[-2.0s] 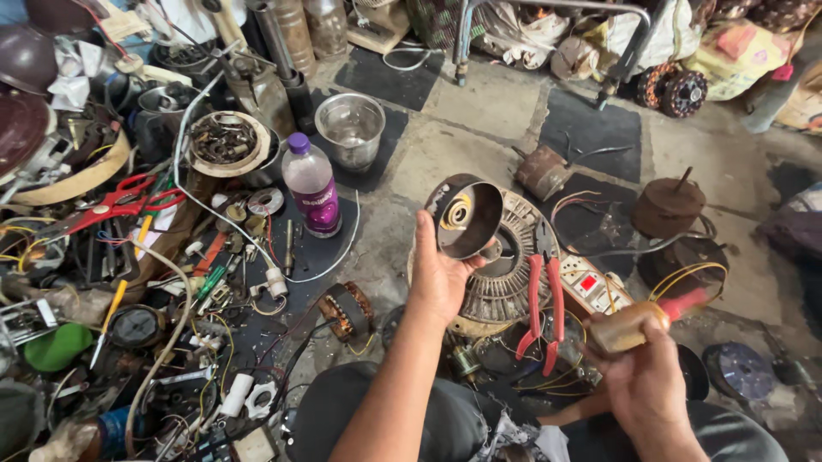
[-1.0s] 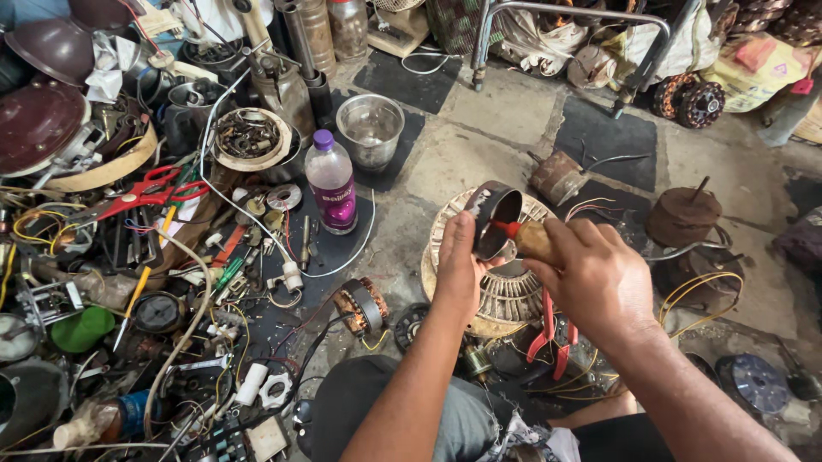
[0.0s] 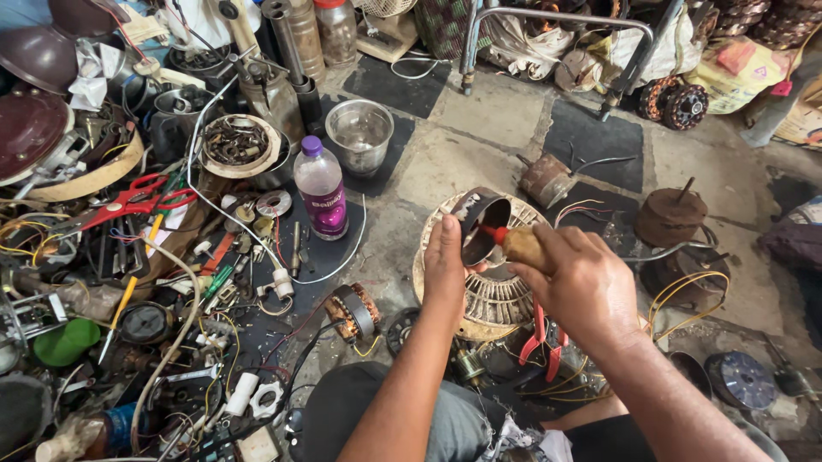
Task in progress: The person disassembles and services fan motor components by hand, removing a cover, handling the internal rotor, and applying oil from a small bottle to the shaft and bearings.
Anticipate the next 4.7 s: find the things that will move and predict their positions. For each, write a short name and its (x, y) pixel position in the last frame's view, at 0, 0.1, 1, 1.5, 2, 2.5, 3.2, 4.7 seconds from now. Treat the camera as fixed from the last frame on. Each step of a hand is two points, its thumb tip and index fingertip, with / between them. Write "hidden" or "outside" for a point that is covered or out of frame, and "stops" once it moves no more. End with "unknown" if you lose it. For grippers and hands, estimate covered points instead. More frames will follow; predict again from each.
black cup-shaped motor end cover: (480, 227) (478, 229) (447, 227) (455, 236) (452, 234) (456, 237) (435, 224) (412, 199)
small oil bottle with red nozzle: (525, 246) (524, 251) (546, 283) (507, 253) (500, 255) (497, 262) (543, 221) (526, 217)
left hand: (445, 219)/(467, 215) (445, 217)/(466, 220) (447, 209)/(427, 221) (451, 208)/(441, 212) (447, 205)/(437, 221) (442, 205)/(439, 218) (387, 210)/(412, 214) (376, 213)/(387, 202)
right hand: (513, 267)/(539, 225) (513, 269)/(538, 231) (528, 297)/(554, 266) (491, 275)/(516, 235) (484, 277)/(509, 237) (477, 281)/(506, 243) (524, 233)/(553, 213) (493, 346)/(491, 322)

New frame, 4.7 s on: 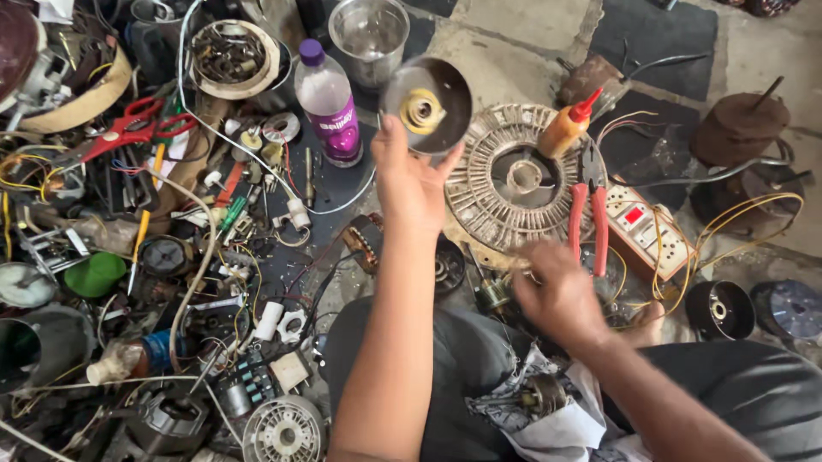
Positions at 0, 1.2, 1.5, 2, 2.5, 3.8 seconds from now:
black cup-shaped motor end cover: (426, 107) (454, 112) (479, 118) (487, 125) (527, 146) (426, 160)
greenish rotor with steel shaft: (493, 296) (539, 288) (560, 185) (539, 176) (546, 171) (534, 302)
left hand: (386, 123)/(400, 112) (421, 117)/(432, 106) (452, 125)/(454, 105) (478, 138)/(473, 111) (520, 165)/(508, 131) (395, 141)/(424, 161)
right hand: (513, 266)/(511, 242) (531, 306)/(534, 266) (539, 204)/(562, 162) (522, 201)/(562, 137) (548, 160)/(535, 148) (554, 281)/(528, 281)

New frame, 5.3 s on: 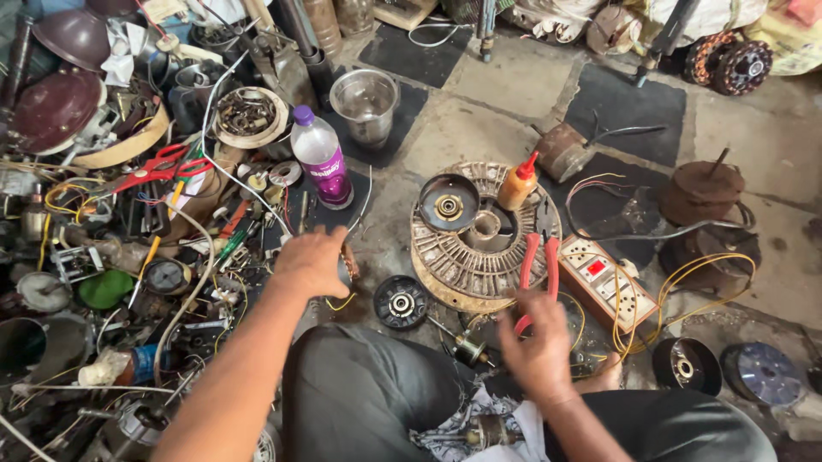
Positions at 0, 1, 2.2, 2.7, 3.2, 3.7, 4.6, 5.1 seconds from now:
black cup-shaped motor end cover: (450, 203) (450, 203) (357, 237) (358, 247) stops
copper-wound stator with black cable: (344, 266) (508, 241) (483, 256) (478, 255) (478, 254) (490, 243) (490, 232) (481, 223)
left hand: (343, 295)/(339, 235) (509, 277)/(482, 220) (347, 264)/(355, 261) (360, 294)/(363, 280) (362, 260)/(374, 253) (480, 255)/(515, 226) (492, 262)/(480, 211) (484, 240)/(478, 201)
right hand: (502, 314)/(511, 290) (527, 246)/(532, 231) (519, 259)/(519, 243) (518, 255)/(517, 239) (528, 259)/(529, 239) (520, 297)/(566, 246) (483, 352)/(496, 320) (492, 342)/(496, 318)

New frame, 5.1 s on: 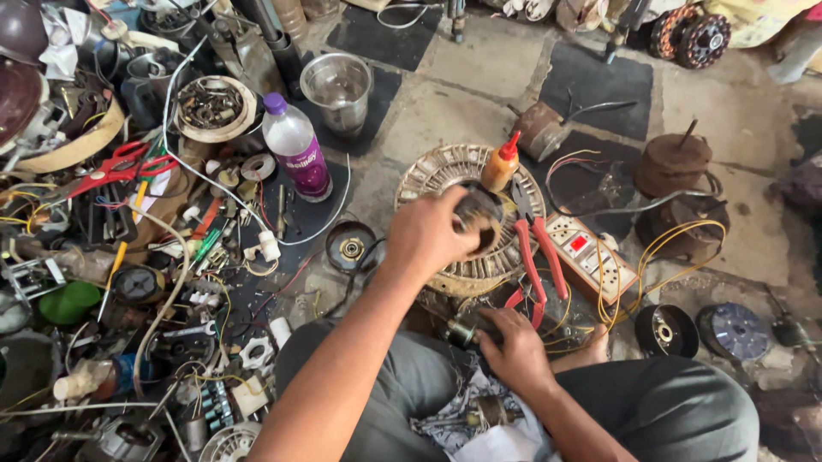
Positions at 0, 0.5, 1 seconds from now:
copper-wound stator with black cable: (473, 219) (446, 225) (443, 221)
left hand: (472, 234)/(463, 195) (442, 209)/(427, 210) (395, 243)/(387, 239)
right hand: (482, 334)/(484, 310) (510, 296)/(512, 279) (453, 177)/(455, 191)

